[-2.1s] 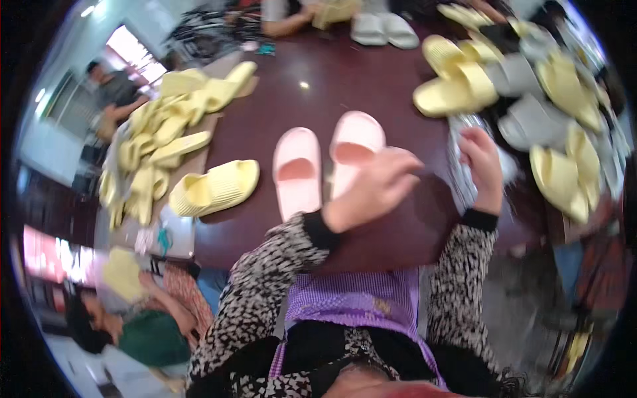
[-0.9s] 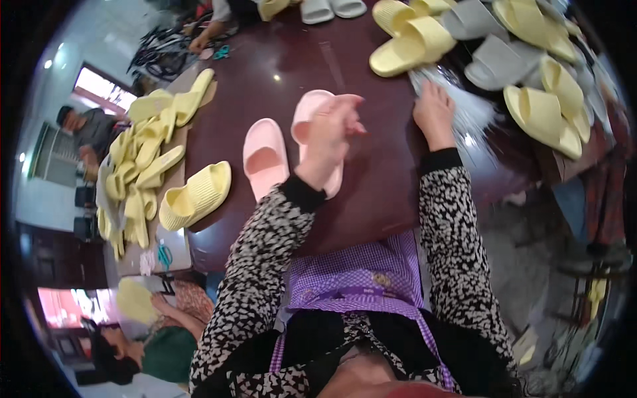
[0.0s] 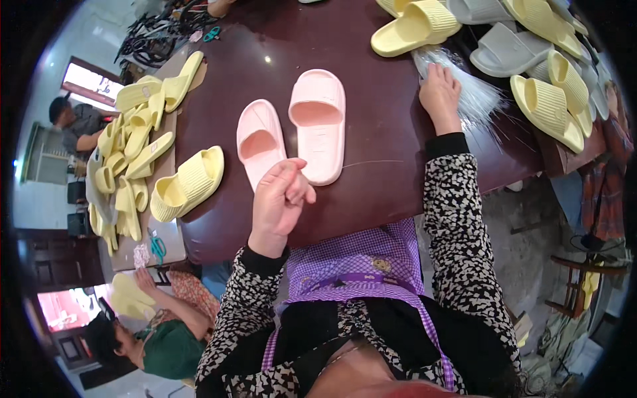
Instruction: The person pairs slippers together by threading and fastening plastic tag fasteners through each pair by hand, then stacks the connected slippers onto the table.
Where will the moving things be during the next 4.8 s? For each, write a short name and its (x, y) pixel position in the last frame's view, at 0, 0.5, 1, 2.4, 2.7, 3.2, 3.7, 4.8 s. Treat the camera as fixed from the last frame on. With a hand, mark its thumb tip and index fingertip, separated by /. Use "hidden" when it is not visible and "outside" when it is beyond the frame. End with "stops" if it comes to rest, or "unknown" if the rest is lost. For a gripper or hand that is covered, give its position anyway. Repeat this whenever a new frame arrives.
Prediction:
pink slipper: (261, 145) (261, 145) (261, 145) (261, 145) (261, 145) (261, 145) (263, 153) (277, 208)
pink slipper: (318, 126) (318, 126) (318, 126) (318, 126) (328, 129) (340, 124) (310, 139) (329, 182)
thin clear plastic tag fastener: (353, 162) (338, 166) (318, 172) (321, 107) (318, 119) (323, 126) hidden (263, 131)
left hand: (288, 163)/(303, 163) (280, 174)/(294, 174) (286, 212)/(294, 214) (298, 150)/(293, 159) (300, 155)/(293, 164) (292, 149)/(286, 151) (295, 149)/(290, 149) (261, 136)/(265, 127)
right hand: (426, 81)/(430, 66) (372, 103)/(361, 89) (359, 133)/(345, 126) (343, 65)/(349, 65) (328, 72)/(345, 69) (323, 72)/(337, 67) (257, 91)/(257, 90) (263, 120)/(254, 123)

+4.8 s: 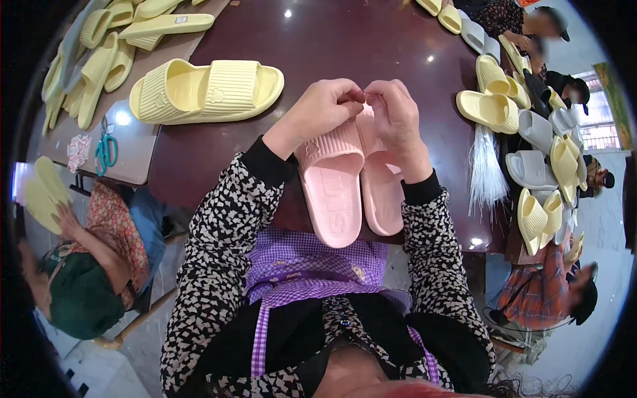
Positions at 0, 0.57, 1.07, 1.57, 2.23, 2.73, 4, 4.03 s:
thin clear plastic tag fastener: (364, 100) (376, 92) (370, 93) stops
right hand: (374, 93)/(370, 91) (387, 97)/(388, 92) (381, 100)/(381, 96) (377, 101)/(375, 98) (375, 101)/(375, 100) unknown

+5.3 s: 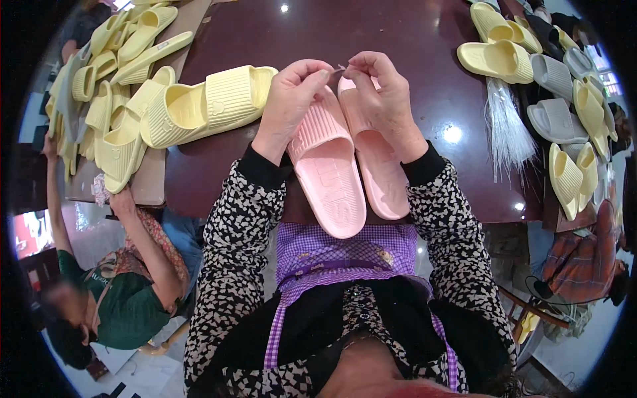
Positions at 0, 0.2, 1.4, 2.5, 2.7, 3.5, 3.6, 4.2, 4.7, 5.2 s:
pink slipper: (326, 163) (329, 153) (501, 17) (568, 64) hidden hidden hidden hidden hidden hidden
pink slipper: (378, 156) (380, 144) outside (597, 79) hidden hidden hidden hidden hidden hidden
yellow ribbed slipper: (182, 111) (182, 111) (182, 111) (182, 111) (182, 111) (181, 80) (187, 74) (220, 48) (292, 81) (236, 35)
yellow ribbed slipper: (234, 97) (234, 97) (234, 97) (234, 97) (234, 97) (226, 63) (239, 57) (352, 56) (364, 67) (318, 37)
left hand: (325, 73)/(332, 69) (311, 57)/(315, 52) (258, 43)/(260, 37) (269, 40)/(269, 34) (268, 38)/(269, 33) (180, 84)/(155, 83) (189, 80)/(161, 76) (207, 68)/(176, 52) (267, 60)/(271, 23) (300, 54)/(309, 33)
right hand: (355, 71)/(353, 62) (371, 59)/(372, 49) (528, 48)/(525, 40) (582, 149)/(589, 142) (574, 145)/(585, 139) (360, 67)/(355, 45) (340, 74)/(336, 52) (418, 67)/(406, 63) (402, 0)/(401, 2) (461, 58)/(465, 49)

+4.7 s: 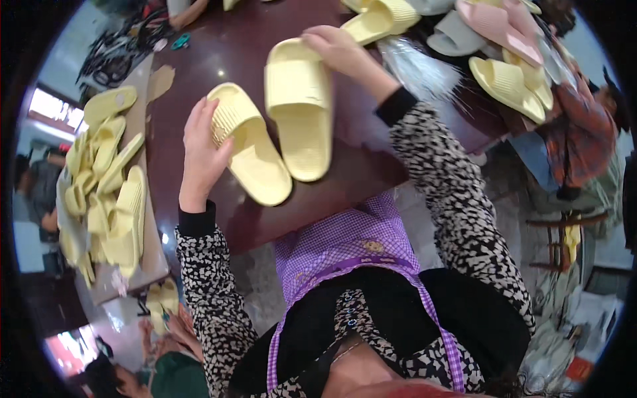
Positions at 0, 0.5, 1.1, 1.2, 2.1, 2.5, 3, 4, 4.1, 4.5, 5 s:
yellow ribbed slipper: (249, 144) (191, 124) stops
yellow ribbed slipper: (300, 107) (255, 101) stops
left hand: (224, 140)/(213, 107) (246, 121)/(245, 100) (236, 132)/(236, 113) (234, 132)/(235, 113) (227, 123)/(228, 104) (225, 119)/(226, 103) unknown
right hand: (302, 39)/(303, 42) (371, 56)/(370, 47) (412, 38)/(410, 35) (415, 37)/(413, 34) (424, 29)/(420, 26) (391, 24)/(384, 22) (428, 42)/(426, 37) (424, 5)/(423, 3) outside (402, 2)/outside (268, 105)/(252, 102)

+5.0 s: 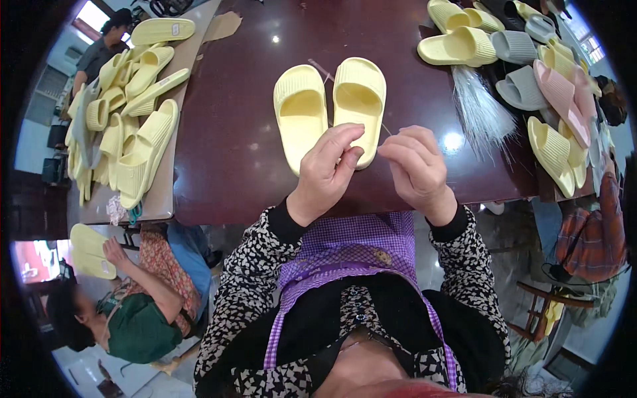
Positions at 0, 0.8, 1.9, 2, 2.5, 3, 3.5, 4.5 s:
yellow ribbed slipper: (302, 117) (302, 117) (302, 117) (302, 117) (355, 160) (343, 201) (349, 215) (351, 213)
yellow ribbed slipper: (358, 107) (358, 107) (358, 107) (358, 107) (403, 166) (394, 200) (398, 205) (402, 204)
thin clear plastic tag fastener: (386, 130) (365, 161) (386, 143) (382, 146) (369, 136) (351, 122) (352, 117) (357, 127)
left hand: (359, 149)/(361, 132) (348, 163)/(348, 159) (369, 165)/(366, 164) (369, 167)/(367, 167) (375, 163)/(373, 161) (349, 127)/(353, 117) (348, 125)/(354, 124) (347, 128)/(355, 130)
right hand: (392, 153)/(387, 150) (390, 168)/(384, 162) (399, 84)/(400, 80) (383, 83)/(383, 79) (367, 95)/(363, 91) (365, 121)/(357, 119) (374, 122)/(370, 117) (368, 130)/(366, 126)

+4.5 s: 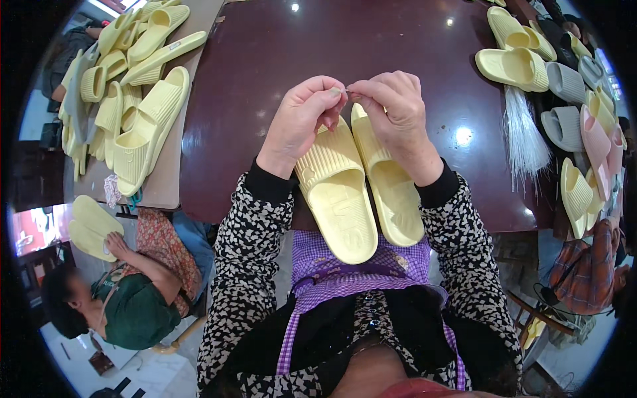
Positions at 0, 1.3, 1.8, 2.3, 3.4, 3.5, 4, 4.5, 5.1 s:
yellow ribbed slipper: (336, 189) (338, 191) (338, 191) (338, 190) (343, 188) (340, 187) (303, 227) stops
yellow ribbed slipper: (391, 179) (392, 182) (392, 181) (392, 181) (405, 186) (400, 177) (361, 212) stops
thin clear plastic tag fastener: (346, 91) (345, 95) (348, 93) (348, 96) (352, 82) (354, 75) hidden hidden hidden
left hand: (334, 91)/(344, 94) (335, 90)/(341, 95) (335, 92)/(344, 93) (339, 95)/(343, 99) (334, 86)/(341, 79) (325, 81)/(332, 74) (320, 70)/(325, 64) (290, 71)/(296, 61) (94, 166)/(154, 34)

